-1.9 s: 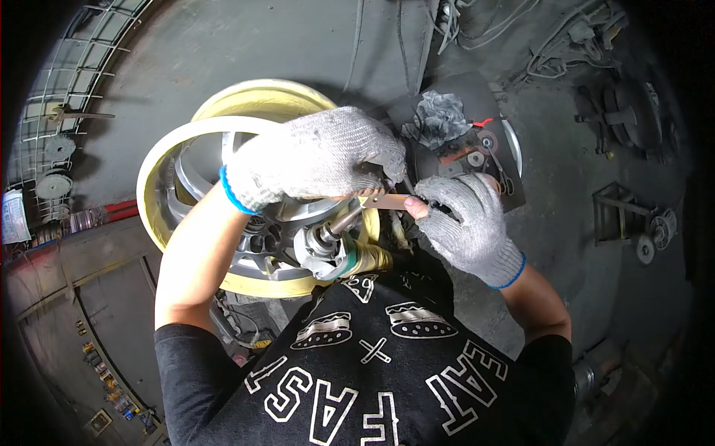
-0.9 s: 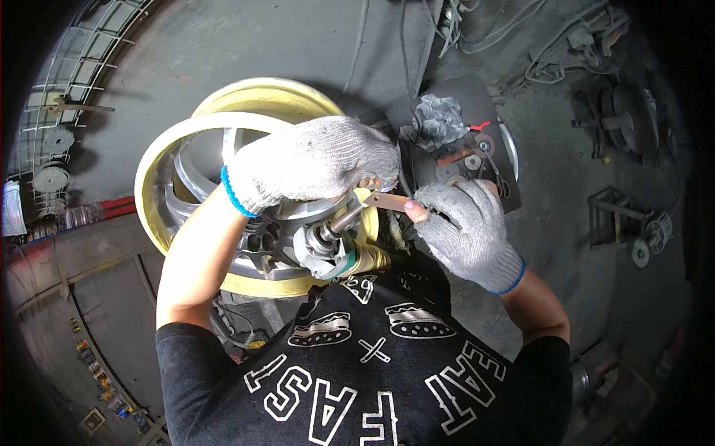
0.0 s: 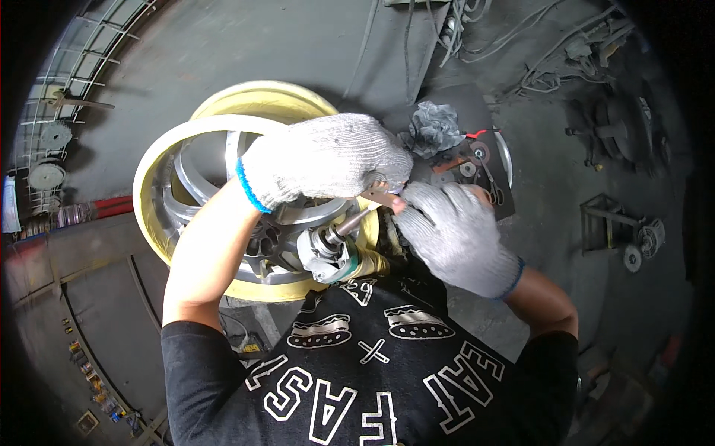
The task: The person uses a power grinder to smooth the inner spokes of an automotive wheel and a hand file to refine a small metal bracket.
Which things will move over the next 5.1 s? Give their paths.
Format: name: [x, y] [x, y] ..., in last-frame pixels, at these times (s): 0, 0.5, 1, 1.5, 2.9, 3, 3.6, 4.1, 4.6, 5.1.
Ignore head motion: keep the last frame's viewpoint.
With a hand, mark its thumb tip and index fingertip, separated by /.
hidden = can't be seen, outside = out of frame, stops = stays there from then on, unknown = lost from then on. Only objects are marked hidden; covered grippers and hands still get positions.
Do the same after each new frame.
flat rusty metal blade: [383, 197] [450, 178] [459, 194] [439, 191] [396, 163] [417, 149] [425, 188] [406, 194] stops
green power grinder with sanding spindle: [337, 254] [335, 256] [353, 263] stops
left hand: [387, 194]/[393, 175] [400, 138]/[404, 116] [371, 230]/[362, 195] [375, 220]/[360, 211] [377, 221]/[375, 225] [374, 220]/[378, 223] [385, 194]/[387, 177] [381, 196]/[378, 181] [389, 193]/[383, 183] [383, 202]/[381, 181]
right hand: [418, 233]/[399, 206] [476, 217]/[470, 192] [470, 216]/[476, 207] [446, 209]/[451, 205] [400, 199]/[401, 187] [412, 190]/[412, 176] [417, 221]/[434, 172] [398, 224]/[410, 179] [397, 223]/[410, 180] [397, 225]/[406, 187]

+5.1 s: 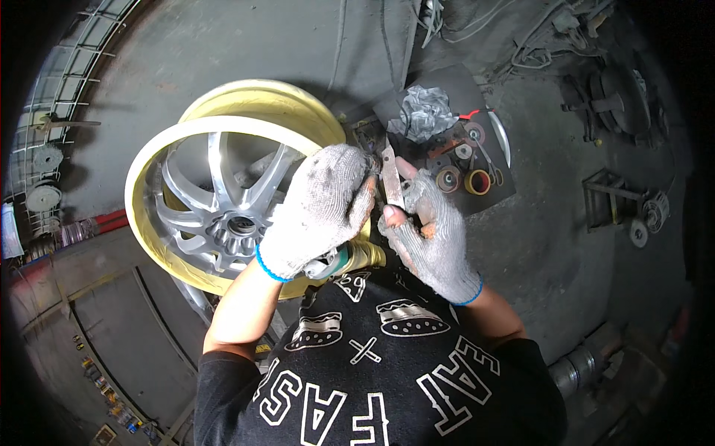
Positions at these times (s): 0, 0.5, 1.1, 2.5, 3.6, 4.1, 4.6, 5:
flat rusty metal blade: [391, 178] [386, 188] [385, 181] [384, 192] [379, 188] [376, 186] [377, 182] [383, 196]
green power grinder with sanding spindle: [337, 260] [336, 261] [365, 257] [356, 260] stops
left hand: [368, 189]/[364, 168] [368, 190]/[361, 174] [369, 192]/[368, 178] [355, 186]/[353, 182] [352, 190]/[352, 186] [350, 188]/[351, 183] [349, 184]/[350, 182] [345, 182]/[346, 178]
right hand: [384, 212]/[392, 172] [377, 223]/[391, 179] [376, 213]/[390, 171] [376, 228]/[386, 182] [376, 224]/[380, 175] [370, 215]/[377, 177] [367, 215]/[376, 174] [382, 230]/[379, 191]

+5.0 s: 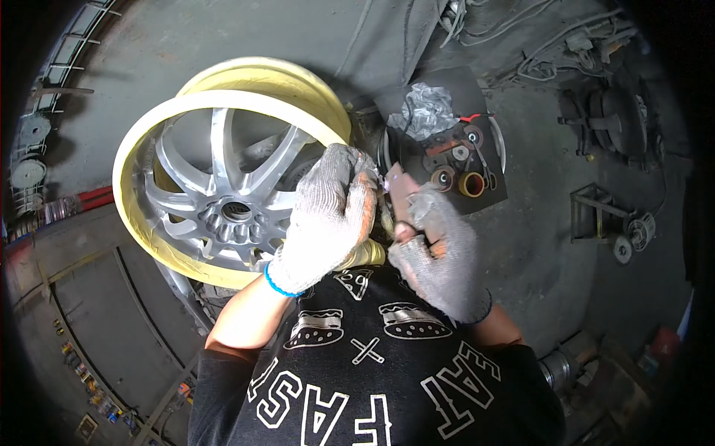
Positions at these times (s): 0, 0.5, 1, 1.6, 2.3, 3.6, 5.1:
flat rusty metal blade: [400, 194] [441, 158] [394, 198] [390, 194] [385, 193] [481, 173] [395, 168]
green power grinder with sanding spindle: [363, 255] [340, 254] [338, 253] [336, 252] [337, 254] [347, 258] [365, 254]
left hand: [362, 176]/[362, 172] [364, 173]/[370, 173] [374, 169]/[377, 179] [377, 166]/[376, 168] [389, 163]/[389, 170] [370, 207]/[365, 196] [375, 203]/[360, 195]
right hand: [395, 228]/[397, 188] [440, 194]/[447, 161] [434, 215]/[423, 196] [429, 219]/[411, 200] [421, 229]/[400, 203] [489, 190]/[493, 174] [398, 194]/[407, 184]

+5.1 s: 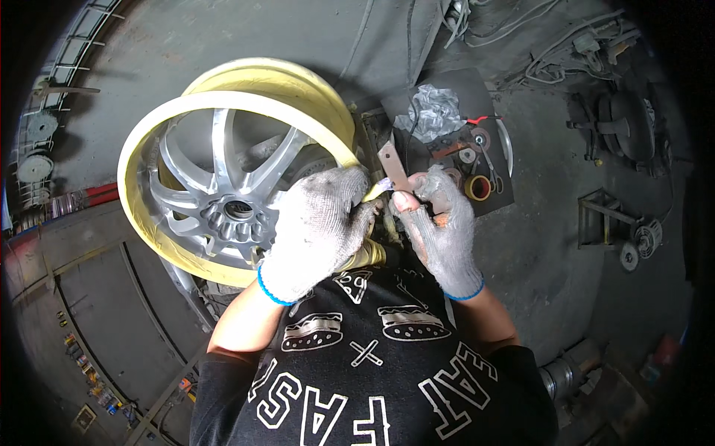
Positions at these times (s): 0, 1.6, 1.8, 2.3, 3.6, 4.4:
green power grinder with sanding spindle: [362, 255] [346, 257] [344, 257] [344, 257] [343, 259] [380, 256]
left hand: [373, 204]/[358, 196] [369, 201]/[352, 200] [364, 201]/[350, 198] [368, 202]/[356, 196] [358, 207]/[350, 202] [380, 203]/[375, 184]
right hand: [396, 195]/[407, 186] [389, 192]/[397, 185] [391, 195]/[398, 187] [391, 196]/[396, 189] [377, 204]/[381, 197] [401, 201]/[404, 193]

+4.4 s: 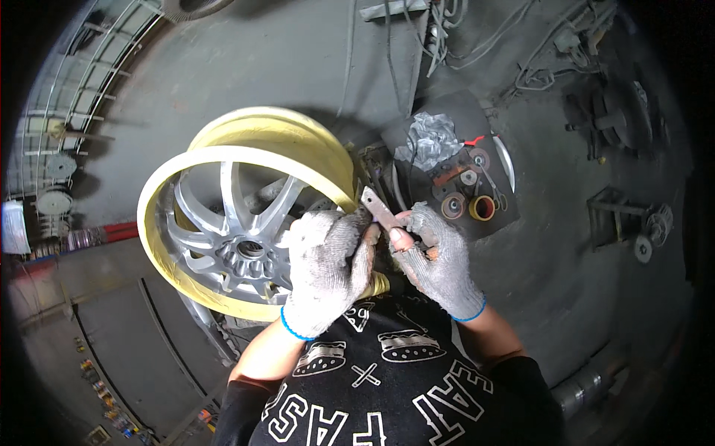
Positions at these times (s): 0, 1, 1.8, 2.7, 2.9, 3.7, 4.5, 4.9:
flat rusty metal blade: [380, 211] [357, 222] [354, 224] [356, 229] [357, 222] [399, 215] [381, 228] [398, 224]
green power grinder with sanding spindle: [377, 284] [371, 277] [370, 278] [368, 279] [352, 282] [346, 283] [337, 282] [332, 283]
left hand: [373, 237]/[366, 219] [355, 250]/[352, 229] [356, 247]/[354, 235] [351, 248]/[345, 234] [332, 244]/[333, 239] [359, 229]/[349, 229] [348, 220]/[352, 223] [345, 208]/[349, 214]
right hand: [392, 233]/[395, 224] [373, 237]/[387, 232] [371, 238]/[389, 233] [369, 249]/[381, 243] [369, 244]/[377, 238] [404, 243]/[412, 238] [395, 248]/[402, 238] [408, 248]/[409, 231]

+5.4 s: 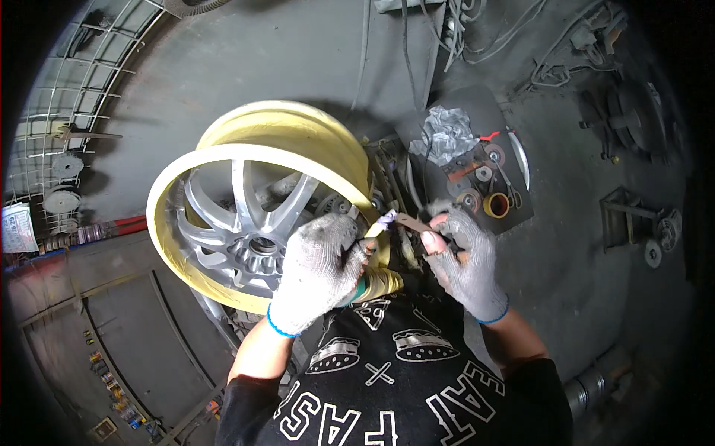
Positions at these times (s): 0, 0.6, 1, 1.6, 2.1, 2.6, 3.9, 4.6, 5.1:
flat rusty metal blade: [414, 225] [410, 224] [376, 232] [374, 223] [367, 237] [409, 244] [368, 226] [368, 226] [358, 229]
green power grinder with sanding spindle: [364, 284] [389, 282] [365, 283] [362, 284] [354, 285] [364, 280] [394, 275] stops
left hand: [369, 248]/[356, 242] [383, 240]/[380, 220] [366, 228]/[359, 221] [367, 222]/[368, 223] [362, 217]/[361, 214] [344, 229]/[341, 204] [384, 246]/[378, 232] [384, 241]/[381, 237] [379, 244]/[376, 247]
right hand: [421, 238]/[430, 228] [398, 242]/[402, 233] [371, 255]/[377, 244] [357, 249]/[367, 242] [355, 262]/[366, 259] [399, 265]/[403, 257] [389, 244]/[390, 222] [395, 234]/[394, 217] [388, 236]/[383, 219]

